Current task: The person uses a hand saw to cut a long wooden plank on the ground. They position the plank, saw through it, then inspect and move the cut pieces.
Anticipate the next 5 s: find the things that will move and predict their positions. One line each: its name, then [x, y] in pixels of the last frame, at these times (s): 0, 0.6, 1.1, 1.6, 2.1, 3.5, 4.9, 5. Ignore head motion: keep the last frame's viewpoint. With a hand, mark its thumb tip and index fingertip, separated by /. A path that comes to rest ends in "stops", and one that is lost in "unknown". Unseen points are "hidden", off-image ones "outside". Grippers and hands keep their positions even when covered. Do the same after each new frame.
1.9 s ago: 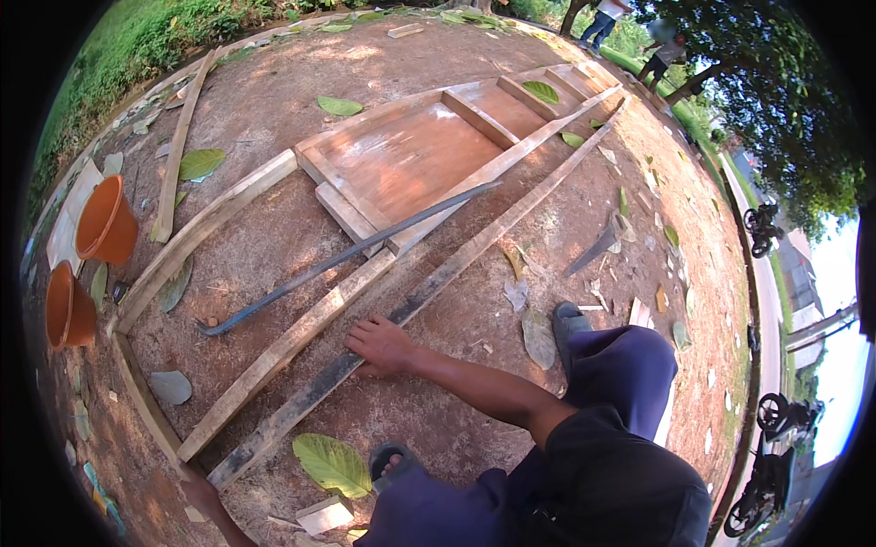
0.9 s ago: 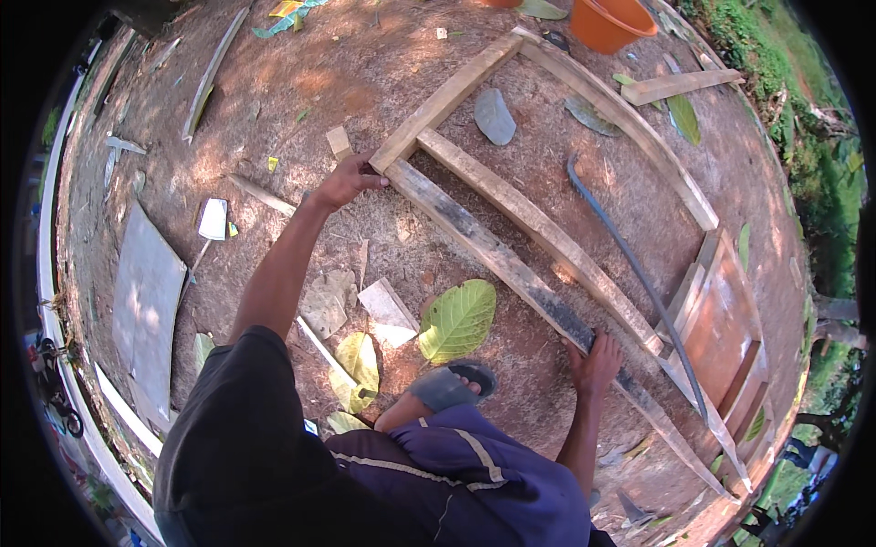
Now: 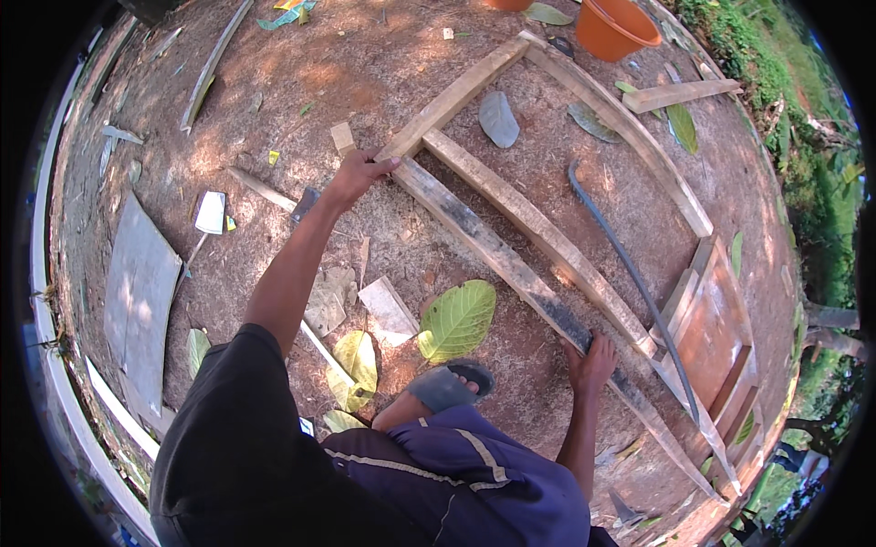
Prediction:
left hand: [398, 160]/[395, 159] [401, 160]/[395, 159] [403, 160]/[391, 161] [400, 158]/[387, 158] [384, 154]/[386, 156] [380, 157]/[385, 158] [402, 159]/[383, 151] [403, 157]/[383, 151]
right hand: [563, 343]/[595, 330] [562, 342]/[595, 329] [564, 342]/[595, 330] [564, 342]/[596, 328] [563, 341]/[595, 328] [562, 341]/[593, 329] [496, 338]/[521, 311] [439, 351]/[454, 317]

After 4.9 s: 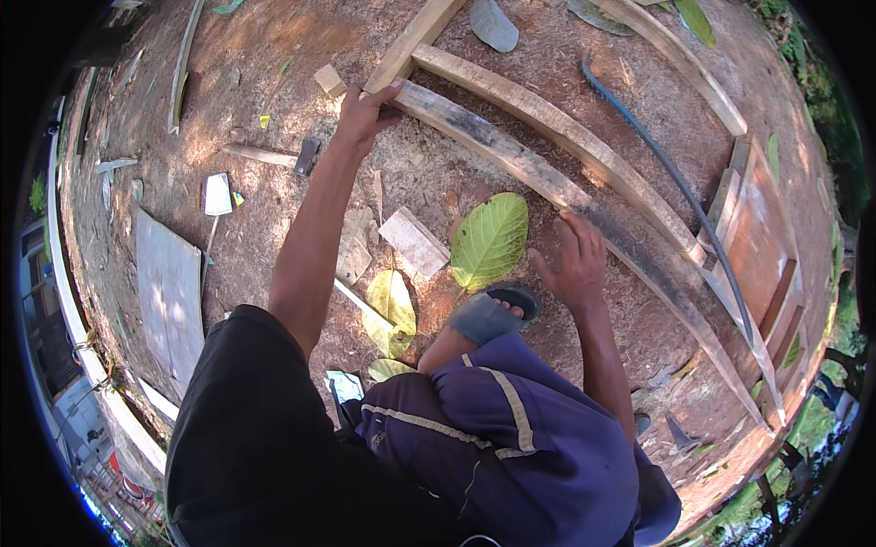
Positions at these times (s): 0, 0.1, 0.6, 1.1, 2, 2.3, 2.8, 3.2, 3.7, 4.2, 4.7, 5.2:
flat rectangular wooden block: [413, 242] [413, 242] [413, 242] [424, 230] [416, 144] [423, 137] [406, 117] [406, 117] [412, 126] [412, 124] [400, 121] [400, 121]
left hand: [396, 85]/[376, 84] [397, 83]/[376, 83] [397, 86]/[377, 87] [397, 84]/[378, 85] [398, 84]/[382, 84] [394, 82]/[377, 81] [390, 84]/[375, 86] [384, 77]/[378, 83] [383, 84]/[377, 87] [383, 84]/[378, 87] [371, 83]/[373, 90] [393, 52]/[398, 56]
right hand: [533, 255]/[556, 222] [475, 278]/[484, 238] [427, 286]/[444, 241] [434, 269]/[458, 231] [435, 181]/[461, 146] [439, 174]/[465, 142] [446, 171]/[455, 144] [421, 169]/[446, 138] [411, 144]/[441, 120] [414, 154]/[434, 124] [482, 159]/[501, 129] [481, 157]/[502, 128]

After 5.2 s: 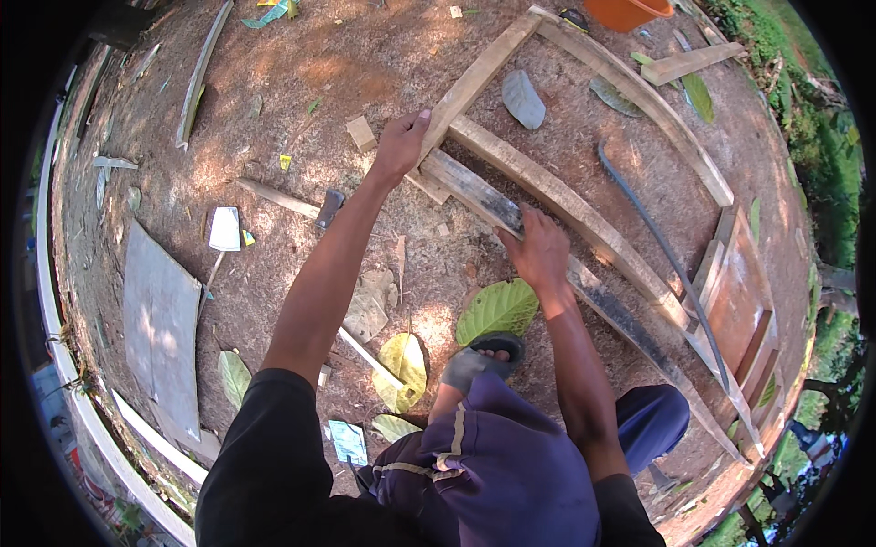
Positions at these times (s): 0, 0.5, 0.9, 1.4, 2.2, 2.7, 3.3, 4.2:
long wooden plank with black stains: [605, 301] [612, 308] [601, 305] [603, 303] [600, 308] [594, 301] [614, 315] [624, 334]
left hand: [429, 114]/[430, 117] [418, 114]/[422, 119] [402, 156]/[405, 131] [413, 174]/[407, 141] [391, 166]/[390, 146] [387, 161]/[384, 142] [384, 144]/[378, 136] [377, 130]/[369, 133]
right hand: [502, 232]/[522, 205] [494, 231]/[516, 206] [497, 233]/[521, 207] [498, 233]/[520, 206] [484, 233]/[504, 210] [479, 228]/[501, 206] [535, 229]/[562, 204] [547, 237]/[569, 219]

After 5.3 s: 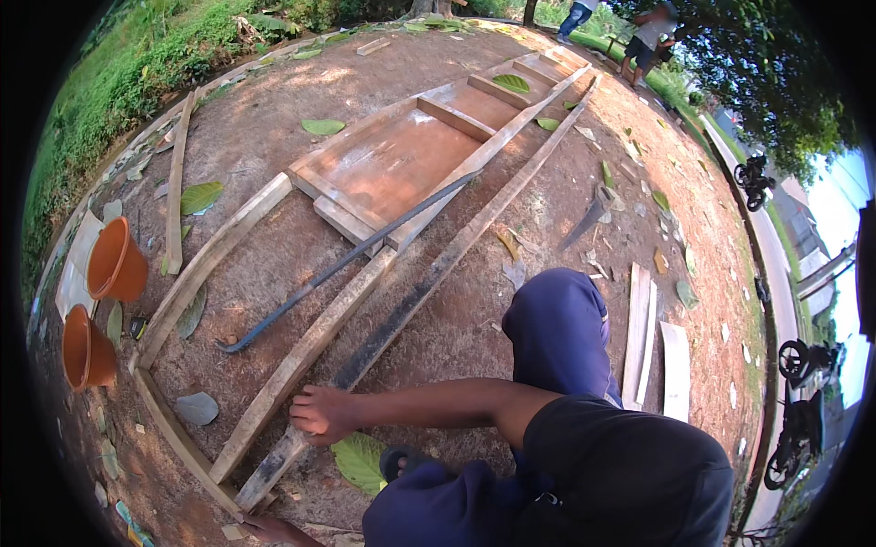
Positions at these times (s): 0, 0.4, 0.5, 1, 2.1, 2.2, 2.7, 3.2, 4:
long wooden plank with black stains: [390, 323] [399, 322] [391, 326] [359, 371] [387, 362] [393, 363] [469, 290] [500, 236] [565, 249]
left hand: [244, 515]/[240, 510] [243, 513]/[243, 515] [247, 511]/[248, 509] [246, 516]/[243, 508] [343, 472]/[308, 494] [350, 471]/[308, 494] [345, 484]/[301, 459] [419, 376]/[396, 364] [382, 367]/[367, 367]
right hand: [315, 442]/[297, 418] [324, 439]/[303, 409] [330, 433]/[305, 407] [364, 379]/[339, 368] [410, 361]/[382, 346] [417, 359]/[391, 346] [477, 277]/[466, 274] [517, 258]/[521, 269] [549, 299]/[557, 306]

